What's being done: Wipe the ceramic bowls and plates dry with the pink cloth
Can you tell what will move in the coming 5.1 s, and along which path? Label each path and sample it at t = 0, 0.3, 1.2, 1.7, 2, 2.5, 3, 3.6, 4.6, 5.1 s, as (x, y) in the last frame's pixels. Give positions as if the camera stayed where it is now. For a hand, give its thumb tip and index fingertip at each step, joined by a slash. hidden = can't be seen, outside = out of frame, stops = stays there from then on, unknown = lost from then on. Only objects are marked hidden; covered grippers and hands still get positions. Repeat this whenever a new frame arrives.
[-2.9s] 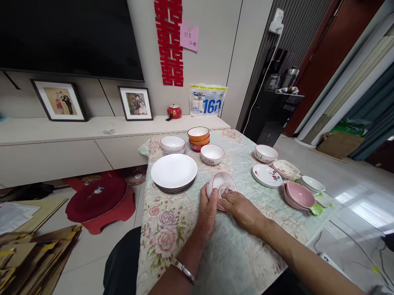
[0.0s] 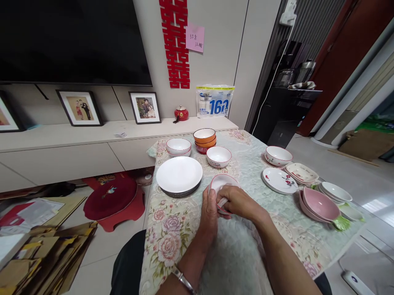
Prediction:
white floral bowl with red rim: (224, 192) (223, 193) (227, 194) (230, 200) (226, 195) (229, 209) (228, 205) (229, 207) (228, 204) (226, 204)
pale pink cloth: (222, 202) (218, 185) (238, 175) (236, 177) (241, 188) (221, 185) (246, 198) (229, 186) (244, 190) (227, 187)
left hand: (213, 189)/(214, 183) (215, 189)/(215, 183) (215, 189)/(215, 184) (217, 192)/(217, 186) (216, 192)/(212, 186) (226, 197)/(221, 186) (219, 195)/(212, 185) (226, 199)/(214, 183) (223, 197)/(210, 184) (230, 202)/(216, 183)
right hand: (224, 202)/(219, 204) (223, 190)/(219, 191) (243, 188)/(238, 183) (233, 178)/(229, 178) (235, 187)/(236, 193) (238, 190)/(222, 184) (235, 196)/(235, 195) (236, 191)/(226, 185) (236, 193)/(235, 191) (239, 191)/(226, 184)

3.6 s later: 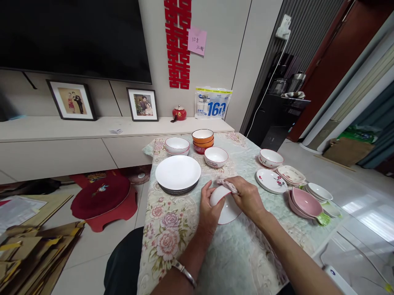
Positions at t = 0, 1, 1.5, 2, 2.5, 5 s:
pale pink cloth: (227, 184) (239, 189) (225, 185) (243, 197) (232, 185) (224, 201)
left hand: (223, 196)/(211, 182) (221, 195)/(207, 182) (227, 200)/(214, 182) (221, 195)/(209, 183) (226, 198)/(213, 182) (223, 192)/(224, 187)
right hand: (233, 190)/(223, 184) (232, 191)/(231, 190) (235, 189)/(223, 182) (233, 197)/(232, 194) (235, 190)/(226, 183) (228, 204)/(219, 191)

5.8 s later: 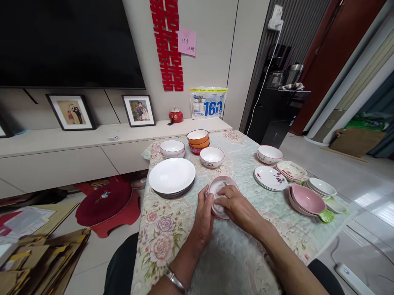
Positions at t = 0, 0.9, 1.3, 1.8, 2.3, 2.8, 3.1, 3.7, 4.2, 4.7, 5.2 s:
white floral bowl with red rim: (223, 196) (219, 191) (219, 191) (217, 192) (218, 191) (217, 191) (218, 191) (222, 193) (224, 196) stops
pale pink cloth: (219, 195) (216, 207) (216, 202) (214, 207) (214, 207) (216, 207) (218, 196) (213, 207) stops
right hand: (224, 205)/(213, 205) (219, 211)/(212, 211) (224, 213)/(211, 212) (223, 215)/(210, 214) (218, 215)/(207, 208) (213, 215)/(204, 203) (221, 211)/(212, 211) (217, 209)/(210, 208) (217, 207)/(205, 202) (221, 209)/(210, 203) (215, 208)/(209, 204)

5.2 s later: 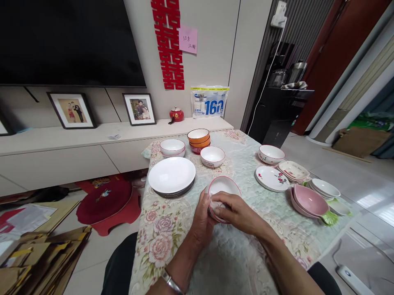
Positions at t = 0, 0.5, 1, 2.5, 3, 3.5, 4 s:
pale pink cloth: (216, 206) (217, 205) (219, 206) (215, 208) (247, 196) (238, 179) (226, 189)
left hand: (208, 193)/(215, 187) (205, 192)/(205, 182) (212, 195)/(207, 183) (205, 191)/(214, 185) (204, 189)/(219, 188) (201, 189)/(208, 184) (213, 195)/(215, 195)
right hand: (216, 209)/(209, 205) (213, 218)/(204, 202) (214, 208)/(207, 201) (218, 216)/(214, 216) (242, 204)/(231, 194) (237, 186)/(237, 175) (228, 193)/(223, 183)

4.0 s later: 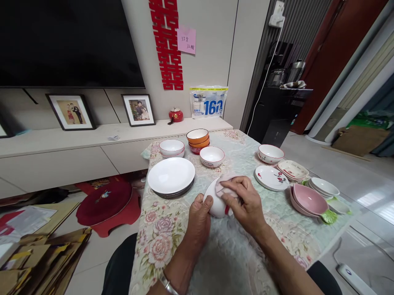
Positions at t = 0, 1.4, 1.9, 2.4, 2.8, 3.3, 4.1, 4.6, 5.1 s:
white floral bowl with red rim: (219, 199) (226, 200) (232, 208) (221, 202) (226, 199) (232, 208) (228, 202) (226, 206) (234, 206)
pale pink cloth: (225, 189) (240, 183) (244, 182) (214, 201) (239, 181) (245, 180) (243, 187) (230, 192) (247, 180)
left hand: (212, 195)/(214, 195) (211, 198)/(211, 201) (224, 208)/(224, 208) (219, 204)/(218, 194) (217, 204)/(218, 194) (223, 210)/(220, 211) (221, 208)/(219, 205) (223, 211)/(221, 209) (222, 211)/(223, 206)
right hand: (227, 193)/(222, 183) (239, 175)/(233, 180) (238, 178)/(239, 187) (215, 209)/(206, 195) (240, 175)/(234, 176) (240, 178)/(238, 184) (240, 180)/(235, 177) (231, 196)/(222, 189) (242, 178)/(240, 183)

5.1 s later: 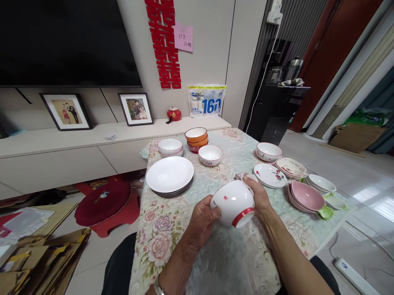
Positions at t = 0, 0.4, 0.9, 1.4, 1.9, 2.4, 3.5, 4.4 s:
white floral bowl with red rim: (233, 204) (226, 205) (227, 201) (230, 208) (224, 203) (221, 199) (216, 194) (226, 200)
pale pink cloth: (246, 178) (235, 188) (241, 181) (241, 182) (232, 187) (218, 198) (229, 201) (240, 185)
left hand: (221, 209)/(221, 205) (222, 208)/(220, 208) (217, 206)/(217, 202) (221, 209)/(218, 211) (219, 205)/(218, 206) (217, 203)/(218, 201) (207, 194)/(210, 184) (219, 205)/(217, 205)
right hand: (241, 177)/(238, 181) (230, 190)/(224, 186) (239, 177)/(234, 175) (237, 180)/(235, 184) (229, 187)/(222, 182) (220, 199)/(215, 193) (222, 196)/(222, 198) (240, 175)/(231, 175)

